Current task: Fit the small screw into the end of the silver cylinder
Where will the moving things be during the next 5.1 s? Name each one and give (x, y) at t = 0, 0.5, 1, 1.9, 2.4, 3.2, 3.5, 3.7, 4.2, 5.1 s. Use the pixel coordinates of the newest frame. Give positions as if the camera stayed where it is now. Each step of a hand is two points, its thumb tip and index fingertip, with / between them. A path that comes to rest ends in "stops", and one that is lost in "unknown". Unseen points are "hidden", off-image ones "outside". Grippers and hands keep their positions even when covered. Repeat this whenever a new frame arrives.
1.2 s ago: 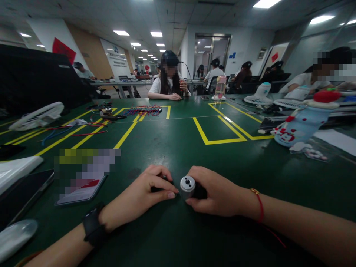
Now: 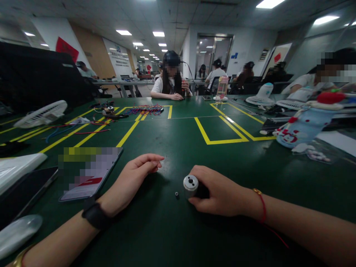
small metal screw: (176, 194) (176, 194) (178, 187) (188, 179) (188, 179) (188, 179) (188, 179) (188, 179) (189, 175) (176, 195)
left hand: (159, 162)/(163, 158) (171, 197)/(177, 185) (177, 187)/(180, 188) (182, 181)/(193, 179) (175, 180)/(186, 180) (163, 165)/(167, 163) (173, 171)/(179, 167) (182, 177)/(190, 176) (184, 172)/(192, 175) (171, 175)/(179, 172)

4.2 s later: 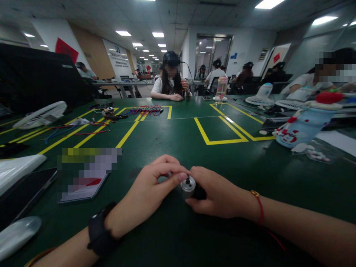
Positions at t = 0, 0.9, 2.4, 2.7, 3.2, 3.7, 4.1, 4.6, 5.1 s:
small metal screw: (188, 176) (175, 196) (175, 196) (176, 194) (188, 177) (187, 180) stops
left hand: (184, 173)/(191, 176) (170, 176)/(178, 173) (173, 200)/(177, 192) (177, 196)/(179, 195) (187, 178)/(193, 179) (185, 184)/(192, 184) (179, 186)/(191, 183) (168, 170)/(174, 171) (166, 168)/(171, 169)

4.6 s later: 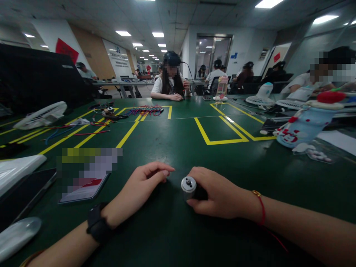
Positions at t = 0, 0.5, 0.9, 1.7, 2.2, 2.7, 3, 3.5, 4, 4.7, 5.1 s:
small metal screw: (187, 180) (187, 180) (187, 180) (189, 178) (177, 187) (177, 196) (176, 196) (176, 196) (176, 196) (178, 187) (189, 177)
left hand: (169, 170)/(174, 172) (167, 169)/(171, 169) (172, 175)/(177, 178) (187, 178)/(192, 181) (175, 186)/(180, 188) (177, 195)/(181, 198) (168, 171)/(175, 168) (161, 163)/(165, 161) (168, 174)/(172, 175) (177, 188)/(181, 188) (184, 178)/(194, 177)

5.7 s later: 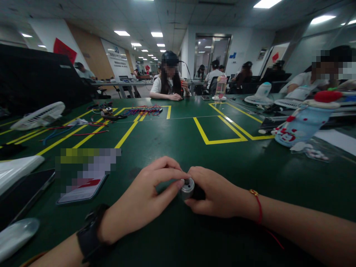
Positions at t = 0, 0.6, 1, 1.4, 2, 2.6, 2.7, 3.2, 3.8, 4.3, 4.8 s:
small metal screw: (186, 180) (185, 180) (185, 180) (185, 180) (185, 180) (186, 177) (182, 176) (177, 195) (176, 198) stops
left hand: (180, 181)/(191, 182) (168, 170)/(173, 173) (163, 164)/(168, 164) (163, 164)/(168, 164) (178, 177)/(187, 177) (183, 176)/(188, 178) (179, 175)/(183, 178) (177, 195)/(180, 198) (167, 167)/(171, 173) stops

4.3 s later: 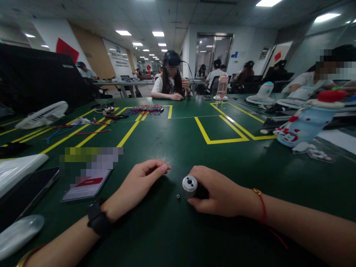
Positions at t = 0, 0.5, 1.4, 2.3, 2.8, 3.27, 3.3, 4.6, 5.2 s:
small metal screw: (178, 197) (178, 197) (178, 197) (186, 176) (190, 178) stops
left hand: (169, 165)/(171, 171) (170, 167)/(172, 173) (172, 182)/(174, 182) (182, 177)/(189, 175) (185, 179)/(193, 179) (175, 171)/(183, 170) (174, 171)/(182, 170) (168, 165)/(173, 163) (188, 178)/(194, 178)

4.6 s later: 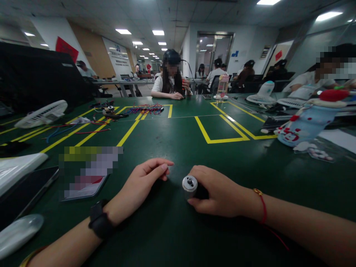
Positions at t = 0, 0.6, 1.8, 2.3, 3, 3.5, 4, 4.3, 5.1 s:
small metal screw: (189, 179) (190, 178) (178, 194) (178, 194) (178, 194) (179, 189) (188, 178) stops
left hand: (168, 164)/(173, 162) (188, 178)/(194, 178) (177, 193)/(183, 191) (163, 162)/(167, 160) (167, 177)/(174, 174) (179, 190)/(181, 191) (185, 179)/(193, 179) (182, 180)/(194, 178) (169, 166)/(174, 169)

